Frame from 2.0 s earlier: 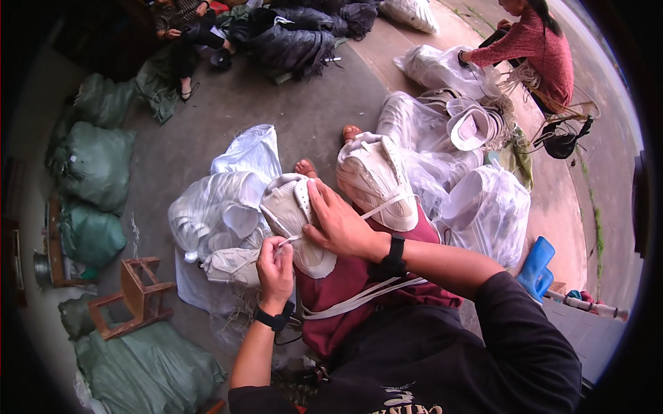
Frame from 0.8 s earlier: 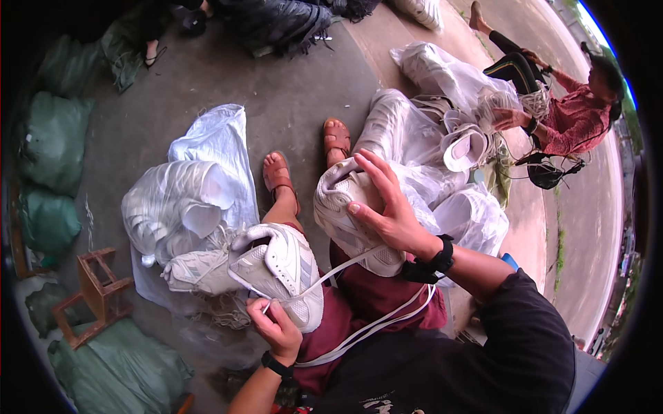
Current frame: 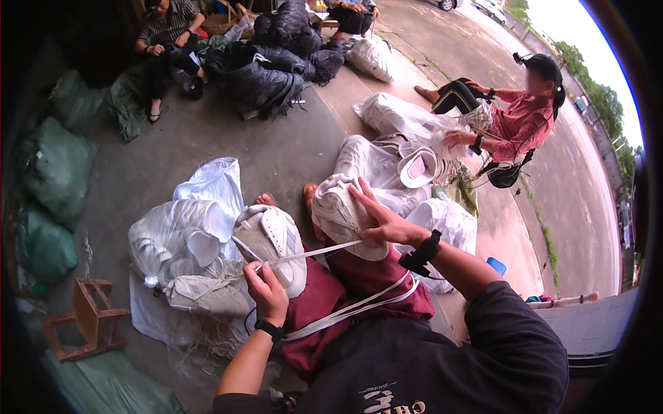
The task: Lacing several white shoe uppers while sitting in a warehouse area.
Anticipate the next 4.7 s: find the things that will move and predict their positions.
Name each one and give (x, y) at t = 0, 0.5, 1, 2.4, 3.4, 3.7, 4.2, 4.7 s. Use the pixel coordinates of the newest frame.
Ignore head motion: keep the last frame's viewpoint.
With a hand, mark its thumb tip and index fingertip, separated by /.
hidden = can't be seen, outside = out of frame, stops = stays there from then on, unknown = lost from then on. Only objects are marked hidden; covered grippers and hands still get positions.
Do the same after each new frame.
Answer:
white shoelace: (311, 253) (316, 248) (306, 240) (322, 280) (319, 268) (333, 269) (299, 265) (299, 253)
white shoe upper: (272, 248) (272, 248) (272, 248) (272, 248) (272, 248) (272, 248) (292, 251) (296, 248)
white shoe upper: (347, 215) (343, 211) (330, 204) (339, 233) (371, 222) stops
left hand: (269, 264)/(265, 265) (278, 257)/(273, 258) (271, 250)/(267, 251) (288, 287)/(281, 286) (273, 278)/(268, 278) (283, 274)/(276, 274) (286, 268)/(281, 268) (301, 253)/(295, 253)
right hand: (368, 237)/(354, 185) (368, 226)/(354, 183) (345, 220)/(351, 177) (362, 257)/(369, 212) (330, 276)/(319, 254) (511, 261)/(481, 212) (314, 252)/(308, 225) (313, 232)/(319, 197)

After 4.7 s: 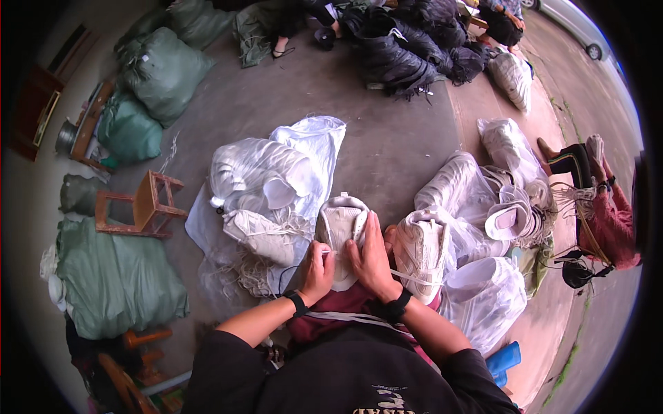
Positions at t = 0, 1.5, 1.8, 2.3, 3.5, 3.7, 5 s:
white shoelace: (334, 252) (295, 248) (269, 244) (242, 246) (234, 248) (233, 254) (211, 256)
white shoe upper: (342, 238) (327, 240) (325, 240) (326, 241) (331, 239) (332, 240) (332, 246)
left hand: (335, 252)/(330, 249) (279, 245)/(279, 246) (230, 236)/(231, 236) (157, 233)/(159, 234) (92, 227)/(94, 227) (85, 239)/(85, 239) (93, 248)/(96, 245)
right hand: (355, 240)/(377, 212) (321, 255)/(330, 257) (318, 255)/(327, 257) (321, 255)/(330, 256) (329, 255)/(340, 261) (329, 252)/(339, 259) (304, 248)/(305, 243)

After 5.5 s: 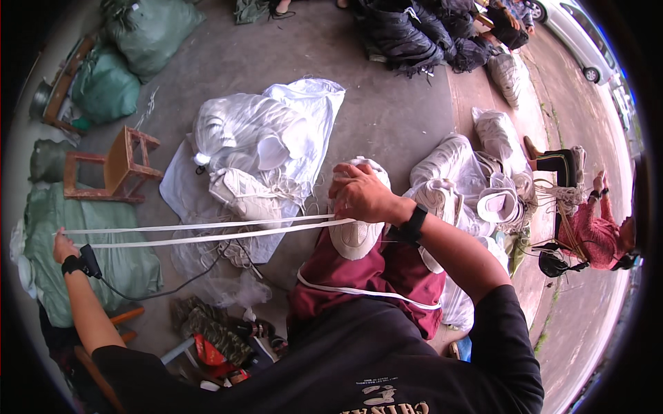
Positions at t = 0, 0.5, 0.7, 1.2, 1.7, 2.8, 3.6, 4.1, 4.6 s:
white shoelace: (218, 225) (176, 240) (170, 239) (158, 247) (159, 247) (212, 234) (214, 229) (225, 232) (276, 224)
left hand: (62, 224)/(66, 227) (58, 246)/(61, 243) (61, 237)/(60, 233) (55, 237)/(52, 233) (49, 242)/(51, 239) (56, 248)/(59, 242) (52, 242)/(56, 236) (57, 239)/(60, 237) (76, 247)/(78, 245)
right hand: (346, 214)/(343, 211) (333, 217)/(330, 213) (348, 222)/(346, 219) (353, 230)/(348, 227) (354, 229)/(351, 227) (348, 217)/(346, 213) (340, 226)/(343, 206) (366, 225)/(366, 218) (429, 217)/(419, 217)

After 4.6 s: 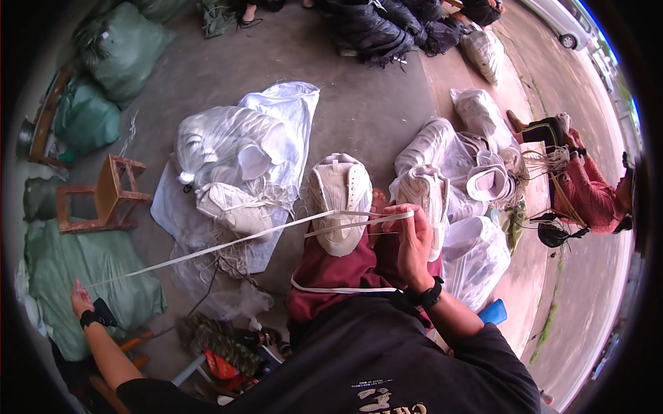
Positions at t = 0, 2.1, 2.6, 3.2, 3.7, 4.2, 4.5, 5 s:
white shoelace: (264, 233) (441, 212) (448, 223) (512, 386) hidden hidden outside (379, 356)
right hand: (413, 209)/(403, 210) (581, 248)/(575, 242) (601, 258)/(598, 250) unknown

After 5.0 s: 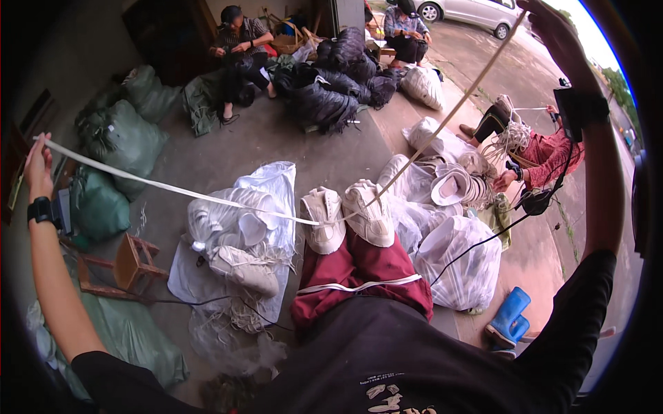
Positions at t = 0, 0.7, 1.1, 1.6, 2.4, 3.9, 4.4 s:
white shoelace: (300, 220) (281, 207) (272, 205) (279, 211) (320, 39) (453, 24) (321, 171)
left hand: (44, 136)/(45, 133) (57, 240)/(60, 240) (60, 248)/(62, 248) (37, 182)/(40, 177) unknown
right hand: (542, 5)/outside (556, 74)/(549, 60) (557, 64)/(542, 51) outside unknown

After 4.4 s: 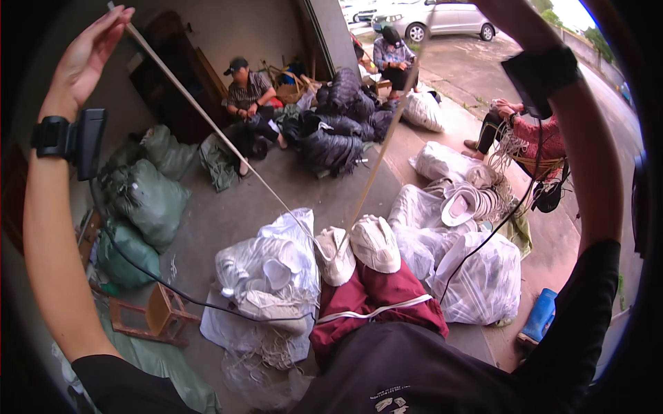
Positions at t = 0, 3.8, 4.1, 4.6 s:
white shoelace: (290, 212) (243, 219) (229, 129) (248, 95)

